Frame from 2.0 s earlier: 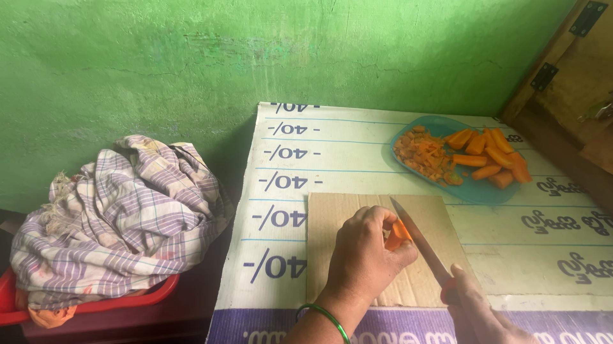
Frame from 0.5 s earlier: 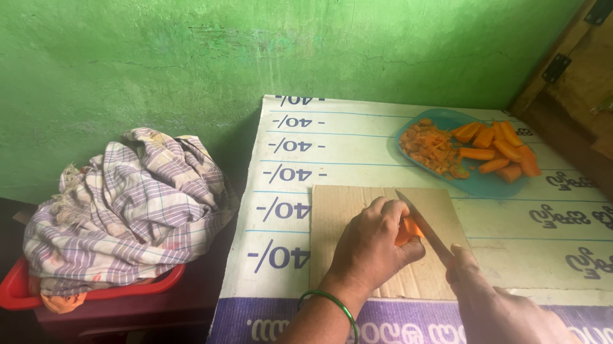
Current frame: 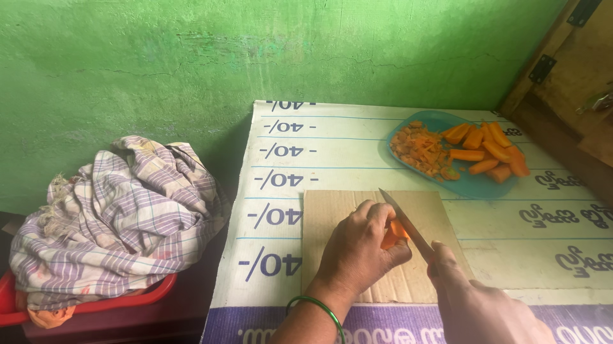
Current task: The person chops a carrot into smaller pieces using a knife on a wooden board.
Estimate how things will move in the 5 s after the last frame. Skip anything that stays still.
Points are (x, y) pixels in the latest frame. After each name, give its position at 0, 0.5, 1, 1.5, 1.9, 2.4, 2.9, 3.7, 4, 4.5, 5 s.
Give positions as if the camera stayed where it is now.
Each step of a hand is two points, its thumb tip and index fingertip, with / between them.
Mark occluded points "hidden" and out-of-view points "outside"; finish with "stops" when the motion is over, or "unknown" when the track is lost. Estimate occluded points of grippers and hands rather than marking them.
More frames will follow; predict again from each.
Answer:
kitchen knife with red handle: (421, 246) (425, 257) (417, 247) (415, 245) (422, 246) (408, 237) (420, 244) (410, 247) (407, 245) (418, 259) (416, 262)
orange carrot piece: (395, 234) (397, 228) (397, 228) (394, 229) (402, 227) (392, 223) (402, 230) (391, 232) (390, 230) (402, 248) (392, 243)
left hand: (406, 247)/(391, 220) (404, 235)/(390, 218) (407, 237)/(387, 220) (403, 239)/(384, 221) (412, 238)/(393, 218) (399, 233)/(383, 220) (393, 212)/(384, 206) (414, 179)/(404, 153) (412, 179)/(403, 155) (423, 200)/(419, 175) (382, 186)/(379, 183)
right hand: (442, 285)/(443, 252) (450, 308)/(443, 272) (446, 306)/(440, 254) (444, 296)/(432, 246) (441, 298)/(437, 260) (451, 283)/(434, 236) (442, 295)/(441, 257) (426, 283)/(417, 257) (437, 286)/(420, 254) (430, 290)/(429, 273) (439, 298)/(439, 283)

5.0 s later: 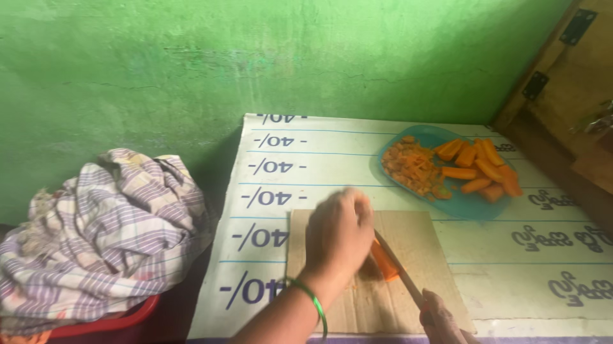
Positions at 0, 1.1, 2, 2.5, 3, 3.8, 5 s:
kitchen knife with red handle: (407, 281) (402, 286) (401, 284) (403, 285) (410, 276) (404, 261) (401, 276)
orange carrot piece: (383, 260) (387, 265) (383, 265) (388, 261) (395, 269) (386, 248) (374, 260)
left hand: (367, 208)/(364, 204) (386, 281)/(388, 282) (379, 286)/(381, 286) (389, 281)/(386, 278) (388, 281)/(395, 254) (396, 261)/(384, 233) (371, 255)/(364, 242)
right hand: (430, 319)/(430, 303) (426, 338)/(419, 295) (426, 323)/(415, 289) (431, 317)/(419, 287) (439, 316)/(436, 292) (431, 303)/(422, 278) (427, 306)/(424, 280)

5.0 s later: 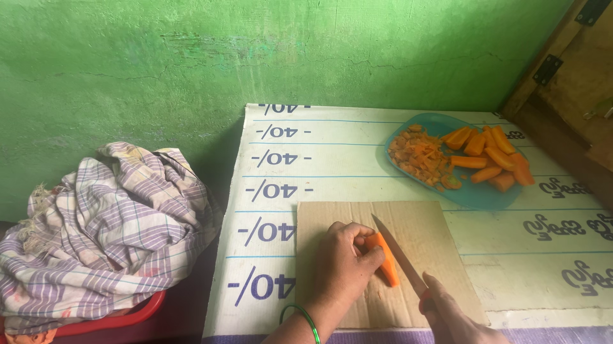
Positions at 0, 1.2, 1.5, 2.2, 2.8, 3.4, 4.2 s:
kitchen knife with red handle: (410, 272) (397, 266) (393, 260) (407, 285) (397, 283) (384, 261) (391, 277)
right hand: (437, 303)/(434, 277) (428, 319)/(415, 274) (424, 329)/(409, 261) (435, 332)/(421, 289) outside/(404, 278) (413, 318)/(396, 256) (410, 337)/(405, 292)

